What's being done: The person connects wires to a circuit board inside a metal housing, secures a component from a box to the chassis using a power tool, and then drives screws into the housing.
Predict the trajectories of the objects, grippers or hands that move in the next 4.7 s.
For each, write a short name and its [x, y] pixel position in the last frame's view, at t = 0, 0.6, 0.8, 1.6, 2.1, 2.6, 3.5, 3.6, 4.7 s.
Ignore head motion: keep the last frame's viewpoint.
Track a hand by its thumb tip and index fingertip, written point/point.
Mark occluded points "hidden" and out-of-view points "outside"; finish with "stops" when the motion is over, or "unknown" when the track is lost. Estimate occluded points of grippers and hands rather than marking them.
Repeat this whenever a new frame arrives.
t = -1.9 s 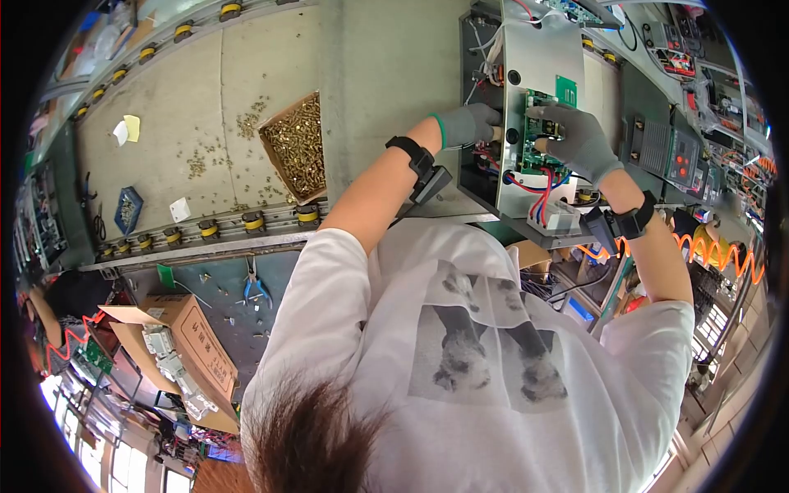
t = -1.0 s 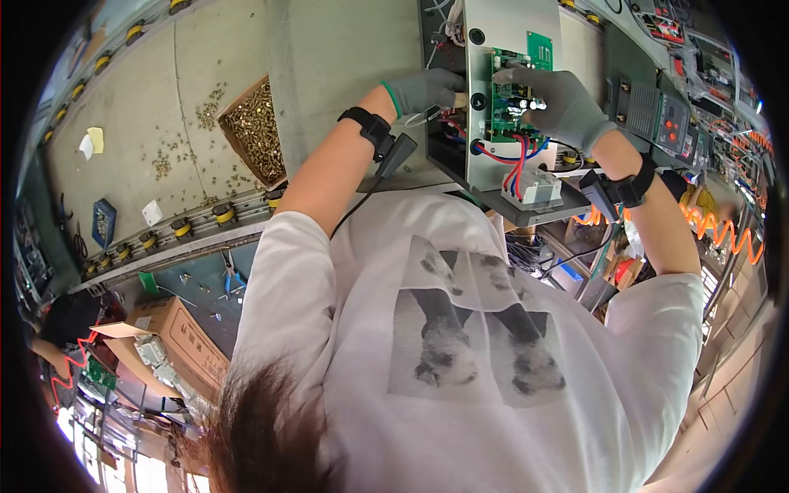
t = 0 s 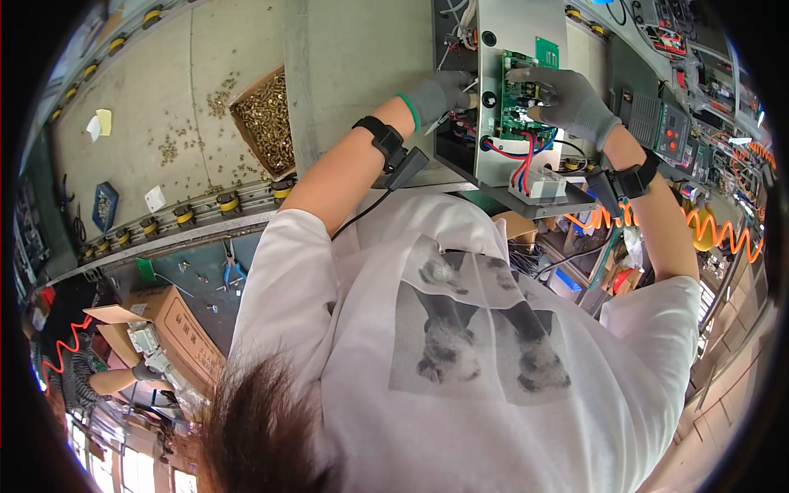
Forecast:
grey cable with white connector: [469, 86] [466, 84] [470, 85] [477, 86] [474, 92] [470, 83] [458, 68] [466, 73] hidden
left hand: [465, 104]/[473, 86] [481, 105]/[470, 82] [481, 103]/[477, 75] [486, 106]/[484, 79] [481, 105]/[482, 78] [481, 106]/[478, 93] [465, 71]/[461, 59] [461, 73]/[460, 67] [478, 99]/[479, 92]
right hand: [538, 114]/[515, 81] [497, 106]/[499, 87] [495, 100]/[502, 87] [504, 101]/[505, 89] [499, 103]/[504, 90] [506, 109]/[506, 98] [517, 94]/[509, 83] [517, 109]/[507, 96] [534, 161]/[528, 162]

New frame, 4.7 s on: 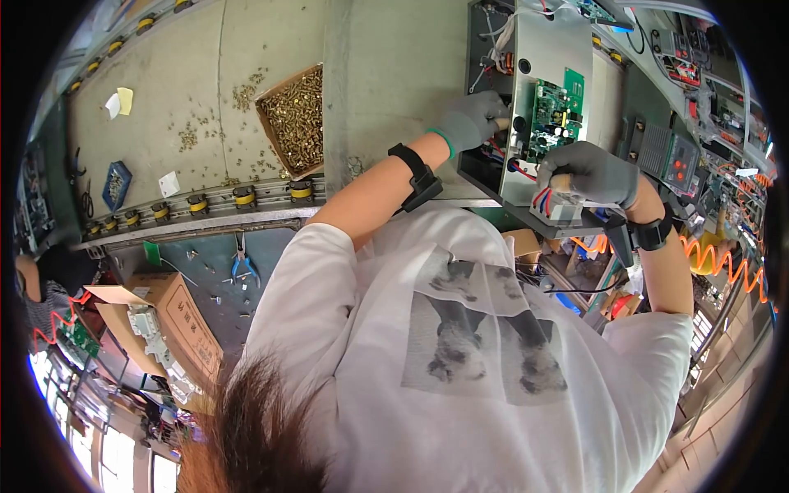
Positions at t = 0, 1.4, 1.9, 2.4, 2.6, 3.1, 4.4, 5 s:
grey cable with white connector: hidden [479, 145] [500, 136] [528, 125] [529, 121] [527, 123] [557, 116] [558, 109]
thin dark wire with white plug: hidden hidden hidden [498, 135] [497, 134] [497, 133] [494, 88] hidden
left hand: [503, 120]/[504, 114] [504, 135]/[514, 119] [510, 121]/[511, 105] [486, 147]/[487, 132] [488, 145]/[485, 134] [491, 143]/[485, 132] [514, 108]/[518, 113] [482, 69]/[478, 58]
right hand: [554, 186]/[548, 186] [552, 165]/[548, 164] [526, 126]/[526, 112] [557, 128]/[568, 122] [550, 128]/[560, 127] [550, 125]/[560, 125] [594, 107]/[579, 112] [583, 88]/[569, 97]

